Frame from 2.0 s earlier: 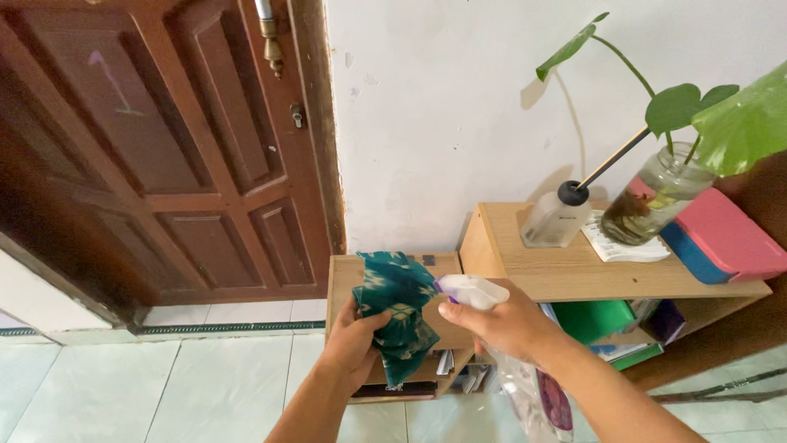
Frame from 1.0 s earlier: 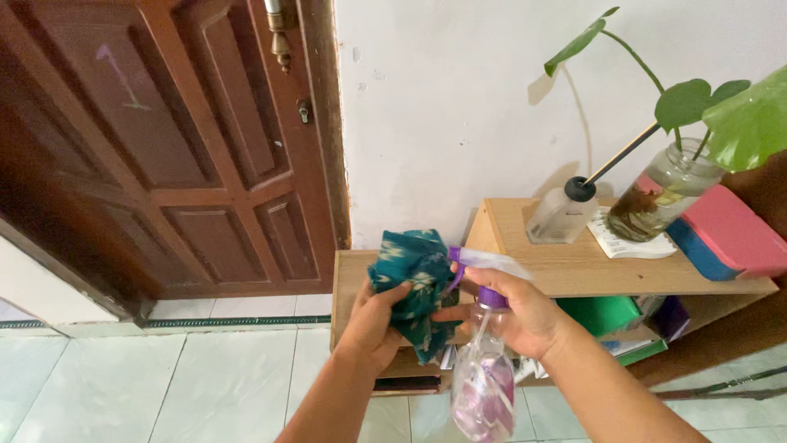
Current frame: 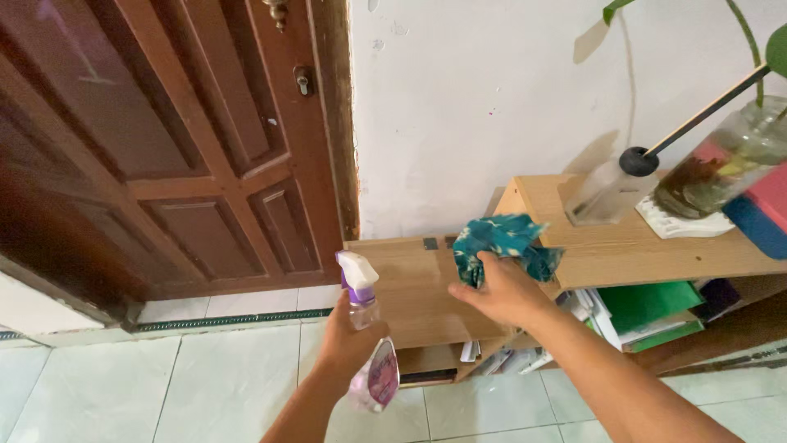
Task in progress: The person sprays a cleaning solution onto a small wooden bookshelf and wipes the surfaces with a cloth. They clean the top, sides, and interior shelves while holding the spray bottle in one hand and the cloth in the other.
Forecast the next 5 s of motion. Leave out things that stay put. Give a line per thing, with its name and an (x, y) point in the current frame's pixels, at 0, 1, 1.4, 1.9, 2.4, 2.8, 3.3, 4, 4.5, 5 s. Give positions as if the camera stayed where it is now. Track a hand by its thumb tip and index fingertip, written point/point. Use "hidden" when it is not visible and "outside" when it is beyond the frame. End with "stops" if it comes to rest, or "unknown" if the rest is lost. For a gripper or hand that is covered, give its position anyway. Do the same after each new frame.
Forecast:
teal patterned cloth: (502, 244) (430, 275) (424, 308) (424, 291) (443, 278) (448, 300) (430, 314) (353, 293) (347, 316) (346, 291)
clear spray bottle with pink label: (369, 342) (353, 328) (350, 330) (351, 314) (353, 311) (352, 305) (347, 305) (290, 300) stops
left hand: (383, 328)/(361, 290) (359, 300)/(362, 293) (359, 309)/(361, 299) (359, 289)/(361, 286) (363, 284)/(363, 279) (357, 280)/(359, 279) (352, 279)/(357, 281) (301, 263)/(299, 265) (309, 269)/(314, 265) (308, 272)/(313, 262)
right hand: (450, 290)/(482, 257) (418, 287)/(415, 263) (416, 308)/(422, 293) (405, 291)/(415, 269) (435, 285)/(438, 267) (440, 302)/(445, 285) (420, 323)/(421, 300) (343, 305)/(345, 284) (332, 330)/(334, 305) (333, 304)/(333, 281)

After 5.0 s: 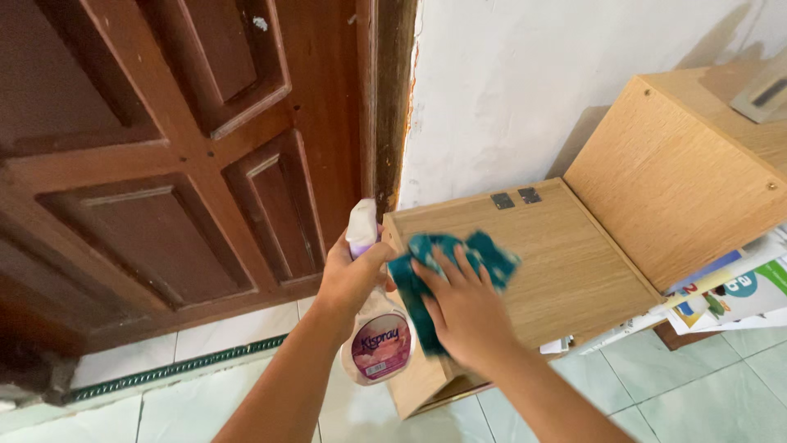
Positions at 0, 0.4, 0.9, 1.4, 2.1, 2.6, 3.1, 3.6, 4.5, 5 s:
teal patterned cloth: (445, 273) (438, 234) (465, 229) (447, 228) (481, 220) (479, 221) (473, 233) (463, 249) (445, 256) (445, 264)
clear spray bottle with pink label: (374, 315) (378, 312) (376, 311) (384, 312) (363, 335) (361, 334) (358, 336) (357, 331) (360, 333) (364, 337)
left hand: (389, 251)/(383, 236) (395, 254)/(385, 234) (396, 251)/(385, 237) (403, 258)/(378, 232) (405, 276)/(368, 265) (405, 277)/(367, 263) (402, 277)/(368, 268) (406, 277)/(370, 266) (405, 274)/(372, 263) (400, 280)/(371, 269)
right hand: (428, 298)/(417, 263) (412, 248)/(407, 220) (431, 240)/(429, 212) (412, 246)/(404, 218) (449, 231)/(447, 203) (448, 228)/(444, 203) (442, 249)/(439, 215) (433, 267)/(430, 233) (422, 283)/(411, 247) (422, 296)/(409, 258)

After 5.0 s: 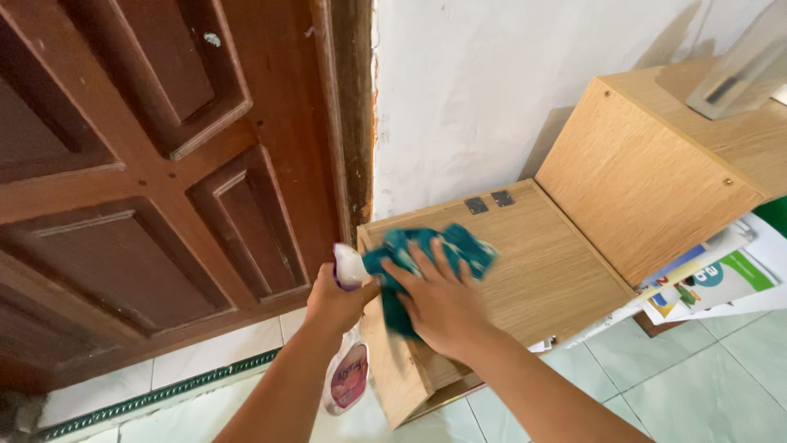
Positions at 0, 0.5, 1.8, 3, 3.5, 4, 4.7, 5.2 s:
teal patterned cloth: (424, 265) (444, 285) (529, 289) (523, 294) (538, 288) (517, 269) (515, 269) (488, 269)
clear spray bottle with pink label: (348, 345) (361, 350) (377, 363) (370, 350) (362, 346) (362, 344) (364, 347) (359, 335)
left hand: (381, 284)/(351, 275) (404, 291)/(378, 274) (424, 311)/(388, 274) (421, 301)/(371, 275) (412, 301)/(368, 271) (414, 300)/(369, 260) (419, 302)/(365, 243) (415, 306)/(377, 231)
right hand: (402, 299)/(387, 261) (420, 314)/(409, 276) (490, 300)/(488, 264) (483, 311)/(483, 274) (499, 306)/(500, 271) (486, 290)/(493, 253) (500, 290)/(483, 259) (493, 237)/(485, 232)

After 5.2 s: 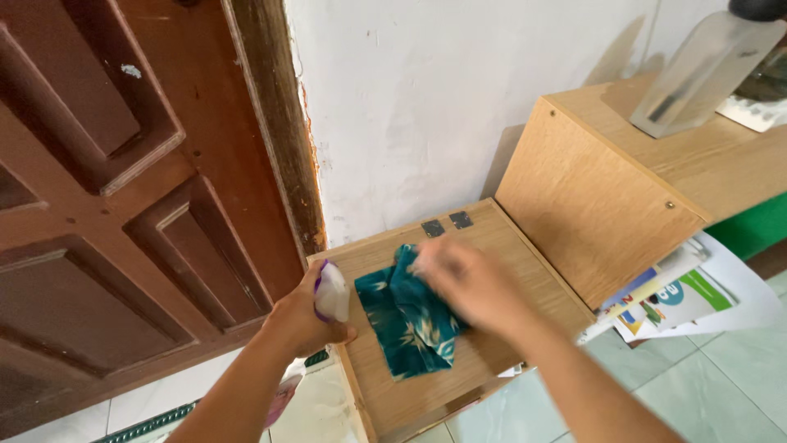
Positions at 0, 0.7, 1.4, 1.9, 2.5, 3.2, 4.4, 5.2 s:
teal patterned cloth: (412, 313) (412, 313) (412, 313) (412, 313) (412, 313) (412, 313) (412, 313) (393, 285)
clear spray bottle with pink label: (293, 374) (300, 362) (299, 365) (296, 366) (298, 370) (299, 367) (303, 373) (295, 392)
left hand: (353, 340)/(317, 258) (359, 332)/(311, 253) (358, 332)/(310, 256) (353, 335)/(308, 257) (353, 339)/(310, 261) (354, 336)/(310, 260) (357, 328)/(303, 280) (350, 334)/(297, 288)
right hand: (425, 268)/(425, 259) (439, 191)/(440, 200) (423, 204)/(431, 204) (389, 188)/(394, 192) (467, 235)/(476, 225) (492, 239)/(499, 244) (746, 385)/(746, 377) (359, 329)/(389, 275)

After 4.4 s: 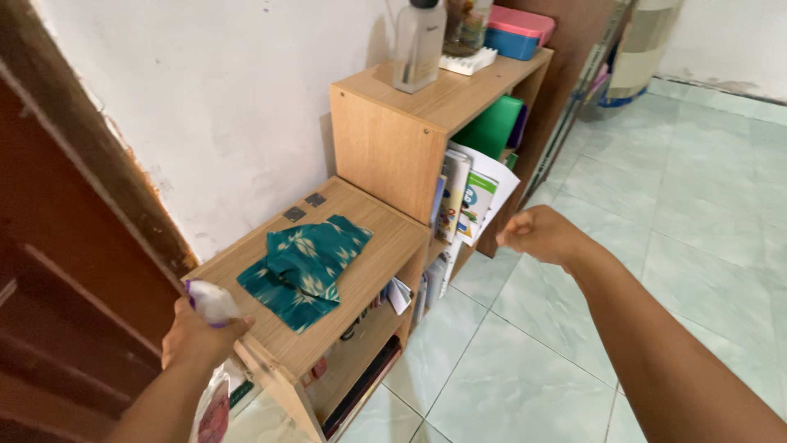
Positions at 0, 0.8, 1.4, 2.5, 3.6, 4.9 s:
teal patterned cloth: (305, 266) (271, 276) (251, 291) (320, 278) (343, 274) (378, 306)
clear spray bottle with pink label: (214, 381) (211, 400) (209, 397) (202, 378) outside outside
left hand: (252, 323)/(189, 306) (246, 330)/(185, 315) (244, 328)/(202, 313) (235, 297)/(201, 283) (265, 408)/(219, 384) outside
right hand: (499, 241)/(504, 239) (249, 318)/(264, 269) (251, 325)/(235, 292) (315, 309)/(309, 279) (366, 304)/(328, 274) (358, 338)/(363, 289)

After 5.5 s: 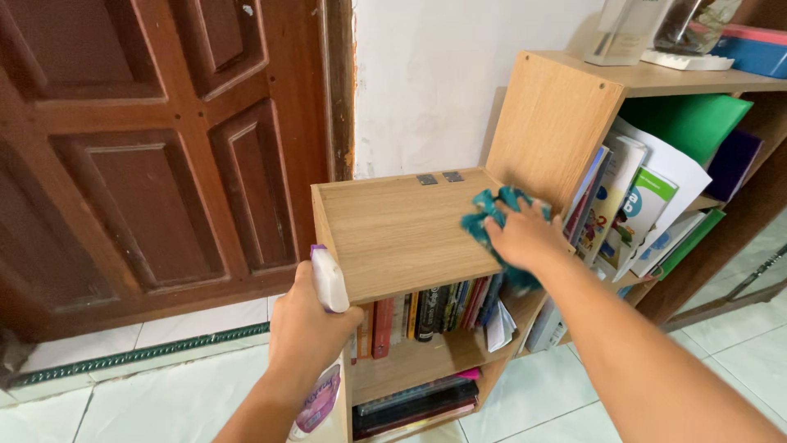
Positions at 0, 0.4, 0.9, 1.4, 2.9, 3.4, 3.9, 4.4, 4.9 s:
teal patterned cloth: (502, 229) (412, 245) (396, 254) (436, 232) (582, 219) (541, 233) (427, 230) (362, 264) (397, 275)
clear spray bottle with pink label: (320, 369) (321, 369) (318, 366) (287, 333) (538, 334) (463, 333) (281, 296) (307, 265) (322, 290)
left hand: (357, 314)/(324, 281) (358, 314)/(326, 283) (358, 311)/(323, 277) (359, 286)/(338, 260) (608, 250)/(589, 244) (538, 251)/(528, 240) (325, 249)/(343, 227) (333, 226)/(342, 208) (345, 255)/(353, 234)
right hand: (483, 217)/(492, 200) (391, 266)/(405, 229) (379, 265)/(382, 231) (422, 232)/(427, 207) (626, 179)/(592, 184) (588, 176)/(545, 182) (450, 186)/(430, 190) (357, 303)/(347, 245) (414, 318)/(388, 274)

